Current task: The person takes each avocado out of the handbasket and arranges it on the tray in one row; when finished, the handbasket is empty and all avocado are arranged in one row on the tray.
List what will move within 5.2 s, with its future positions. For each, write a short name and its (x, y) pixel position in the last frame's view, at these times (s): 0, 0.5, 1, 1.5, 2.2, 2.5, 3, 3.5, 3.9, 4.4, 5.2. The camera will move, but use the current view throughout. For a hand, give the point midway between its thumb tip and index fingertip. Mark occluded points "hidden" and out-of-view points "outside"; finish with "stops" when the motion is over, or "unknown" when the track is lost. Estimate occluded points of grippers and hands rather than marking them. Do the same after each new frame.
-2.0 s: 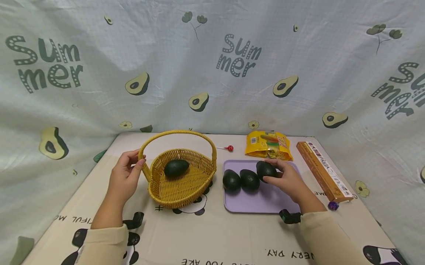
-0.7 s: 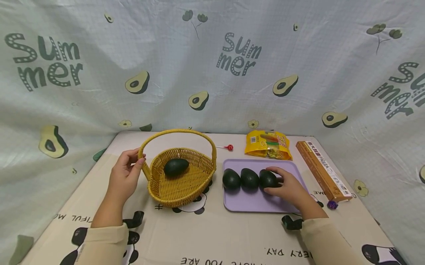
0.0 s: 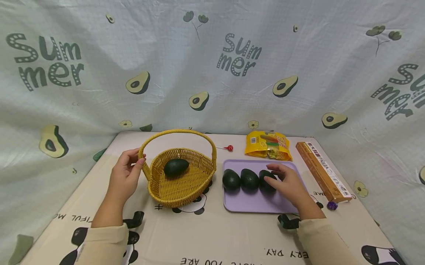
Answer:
right hand: (262, 172) (250, 168) (230, 166) (211, 166) (184, 162) (179, 157) (175, 155) (173, 157) (168, 158) (165, 162) (168, 167)

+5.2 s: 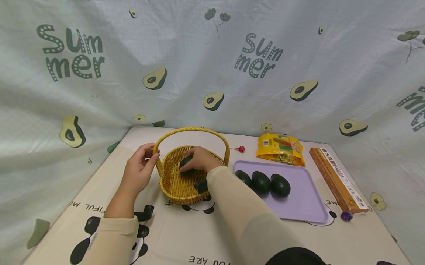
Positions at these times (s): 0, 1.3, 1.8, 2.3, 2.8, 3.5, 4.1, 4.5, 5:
dark green avocado: (189, 165) (190, 161) (200, 170) (225, 178) (246, 178) (277, 173) (298, 173) (302, 178) (302, 184)
right hand: (180, 164) (182, 158) (189, 164) (214, 173) (236, 175) (271, 166) (292, 167) (296, 173) (294, 179)

